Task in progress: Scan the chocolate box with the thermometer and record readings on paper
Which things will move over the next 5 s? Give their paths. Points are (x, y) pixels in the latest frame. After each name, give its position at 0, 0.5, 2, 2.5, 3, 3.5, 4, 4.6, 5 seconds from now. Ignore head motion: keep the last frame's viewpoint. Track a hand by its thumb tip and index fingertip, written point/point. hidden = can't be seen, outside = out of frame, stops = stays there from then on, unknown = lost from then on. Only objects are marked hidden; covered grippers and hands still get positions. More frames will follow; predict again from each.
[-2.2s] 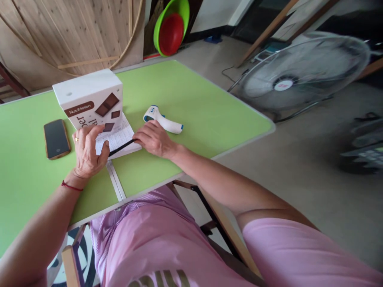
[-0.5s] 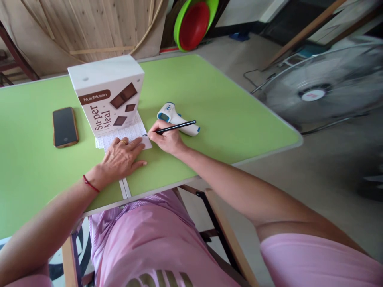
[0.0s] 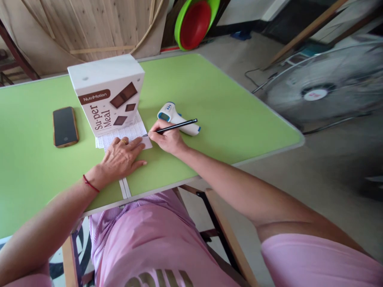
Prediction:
black pen: (171, 128) (172, 128) (175, 126) (175, 127) (174, 127) (178, 133) (153, 143) (153, 139) (153, 139)
left hand: (145, 163)/(142, 147) (146, 163)/(143, 147) (146, 163)/(143, 147) (146, 163)/(143, 147) (146, 162)/(143, 146) (127, 156)/(128, 147) (128, 180)/(125, 150) (107, 152)/(103, 153) (107, 136)/(91, 121)
right hand: (148, 133)/(153, 136) (148, 132)/(155, 135) (154, 131)/(158, 134) (154, 131)/(158, 134) (152, 131)/(158, 134) (157, 120)/(154, 121) (142, 137)/(139, 132) (150, 126)/(140, 123) (160, 126)/(144, 125)

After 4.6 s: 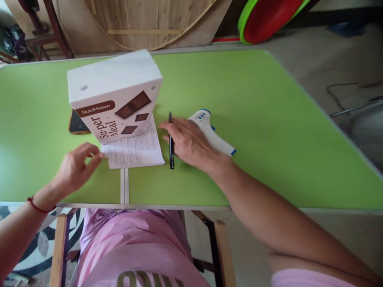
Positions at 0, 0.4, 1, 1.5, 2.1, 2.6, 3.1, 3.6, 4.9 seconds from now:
white chocolate meal box: (116, 96) (111, 99) (118, 105) (109, 111) (111, 117) (113, 116) (113, 116) (116, 118) hidden
black pen: (171, 142) (171, 142) (171, 142) (171, 142) (171, 142) (171, 142) (171, 142) (171, 142) (166, 150)
white and blue infrared thermometer: (210, 133) (210, 133) (201, 131) (130, 168) (122, 169) (124, 168) (122, 171) (150, 164) (214, 141)
left hand: (107, 159)/(104, 156) (111, 141)/(100, 120) (108, 127)/(105, 118) (103, 135)/(102, 123) (108, 145)/(103, 131) (109, 144)/(104, 131) (108, 146)/(104, 131) (109, 147)/(104, 127) unknown
right hand: (163, 138)/(154, 131) (175, 139)/(157, 134) (188, 137)/(203, 134) (120, 167)/(120, 166) (113, 167)/(116, 166) (114, 168)/(117, 165) (112, 170)/(118, 169) (140, 165)/(143, 160) (155, 145)/(155, 134)

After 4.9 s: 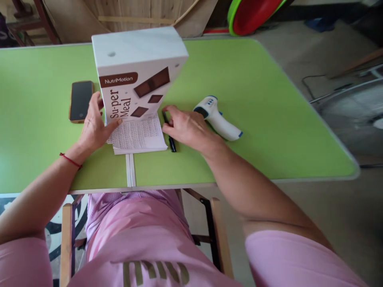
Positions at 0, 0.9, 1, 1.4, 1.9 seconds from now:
black pen: (169, 132) (206, 136) (199, 129) (188, 123) (188, 126)
right hand: (160, 127)/(160, 115) (178, 123)/(168, 120) (165, 124)/(162, 124) (155, 127)/(155, 126) (157, 124)/(154, 127)

